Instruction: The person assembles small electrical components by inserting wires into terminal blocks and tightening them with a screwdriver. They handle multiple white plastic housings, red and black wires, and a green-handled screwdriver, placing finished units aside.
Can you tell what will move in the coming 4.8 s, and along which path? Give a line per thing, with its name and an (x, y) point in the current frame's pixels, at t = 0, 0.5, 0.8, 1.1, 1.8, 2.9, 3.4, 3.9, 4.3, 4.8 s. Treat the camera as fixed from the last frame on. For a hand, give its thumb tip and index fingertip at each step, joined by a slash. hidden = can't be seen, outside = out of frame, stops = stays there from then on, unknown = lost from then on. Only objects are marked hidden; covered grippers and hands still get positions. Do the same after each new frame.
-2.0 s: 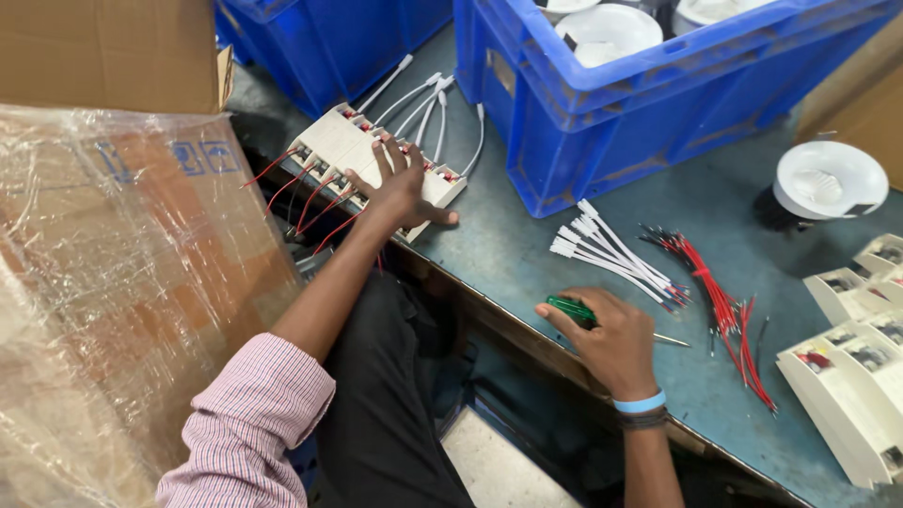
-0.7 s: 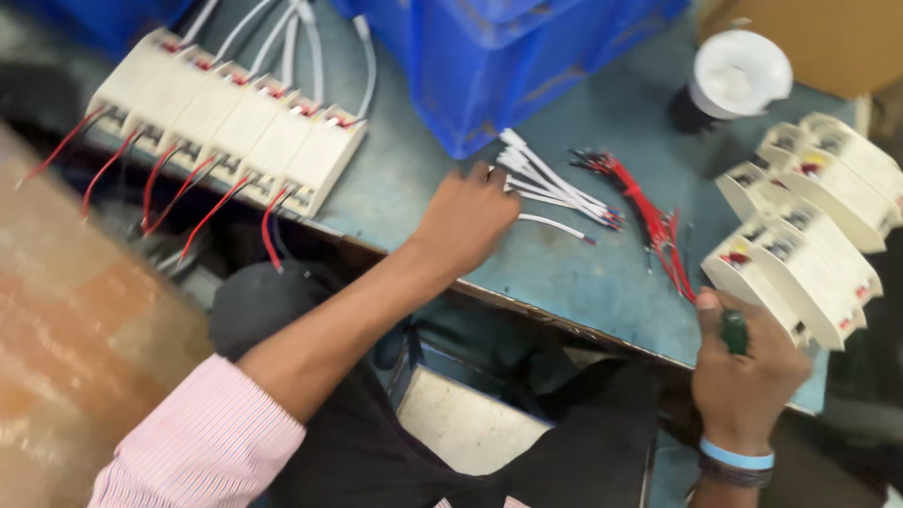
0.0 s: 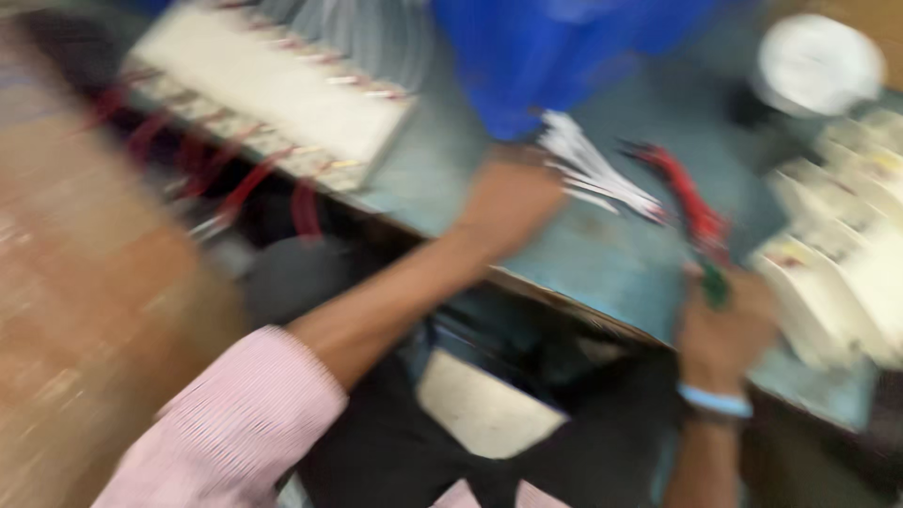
green-handled screwdriver: (715, 288) (892, 365) (902, 365) (843, 354) (619, 306) (663, 322) (694, 286) (661, 273) (658, 271) (666, 269)
white plastic driver housing: (804, 301) (800, 301) (797, 303) (775, 286) (592, 300) (620, 273) (637, 253) (632, 249) stops
white connector cable: (581, 196) (586, 195) (577, 207) (588, 219) (557, 201) (549, 208) (576, 232) (576, 227) (570, 224) (551, 229)
left hand: (537, 191)/(539, 185) (548, 220)/(553, 195) (547, 221)/(551, 199) (569, 232)/(569, 212) (554, 202)/(553, 185) (562, 218)/(559, 211) (597, 240)/(594, 235) (612, 229)/(613, 230) (603, 233)/(602, 235) (590, 239)/(589, 231)
right hand: (689, 269)/(704, 281) (843, 311)/outside (841, 311)/(897, 312) (751, 305)/(803, 306) (567, 291)/(612, 257) (615, 305)/(659, 259) (653, 255)/(654, 245) (643, 232)/(617, 240) (641, 239)/(624, 236) (638, 237)/(627, 230)

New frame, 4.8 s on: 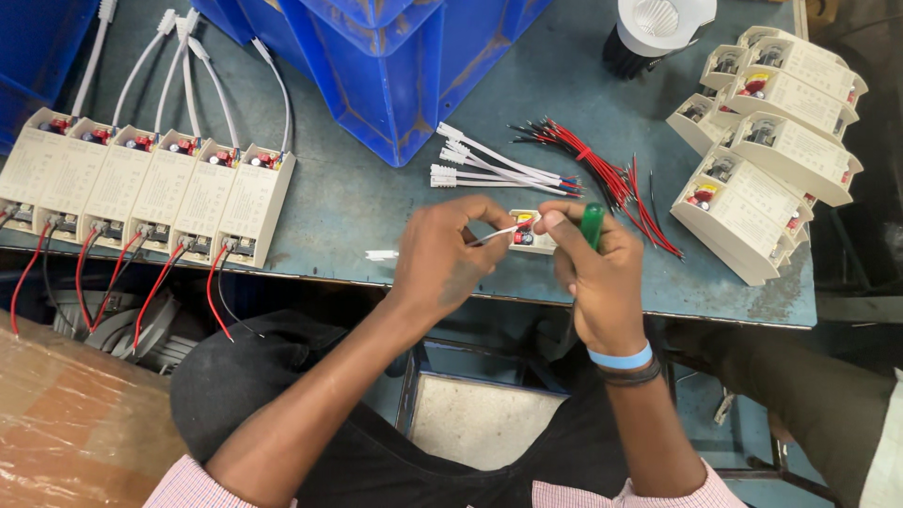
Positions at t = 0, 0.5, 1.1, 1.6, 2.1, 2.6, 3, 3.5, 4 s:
green-handled screwdriver: (588, 243) (576, 242) (579, 243) (587, 262) (621, 254) (670, 227) (623, 229) (615, 232) (601, 228)
white plastic driver housing: (550, 233) (550, 233) (550, 233) (550, 233) (558, 257) stops
white connector cable: (460, 246) (454, 235) (456, 247) (455, 241) (446, 262) stops
left hand: (510, 235)/(508, 227) (513, 229)/(515, 208) (514, 224)/(514, 217) (512, 220)/(519, 219) (506, 244)/(503, 234) (509, 252)/(503, 247) stops
right hand: (553, 220)/(543, 215) (551, 212)/(535, 230) (547, 217)/(532, 218) (579, 216)/(568, 221) (570, 247)/(578, 225) (805, 193)/(689, 265) (713, 185)/(642, 254) (683, 190)/(634, 256) (657, 185)/(622, 251)

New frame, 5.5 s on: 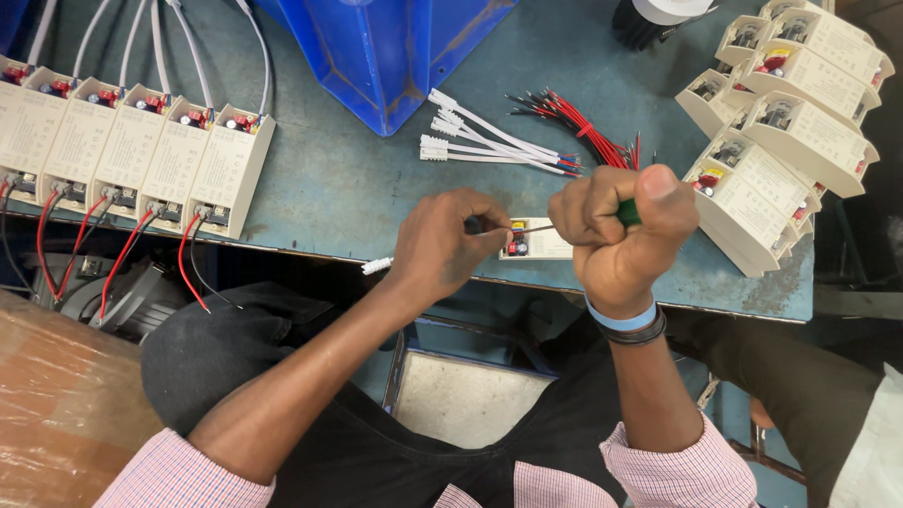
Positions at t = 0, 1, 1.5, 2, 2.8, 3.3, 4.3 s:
green-handled screwdriver: (604, 216) (607, 196) (560, 183) (578, 188) (595, 192) stops
white connector cable: (440, 248) (442, 253) (469, 261) (454, 275) (478, 290) (477, 295) (487, 292)
right hand: (672, 175)/(625, 245) (688, 141)/(628, 222) (564, 145)/(575, 196) (625, 129)/(602, 184) (651, 129)/(621, 203) (641, 131)/(622, 204) (639, 134)/(621, 209)

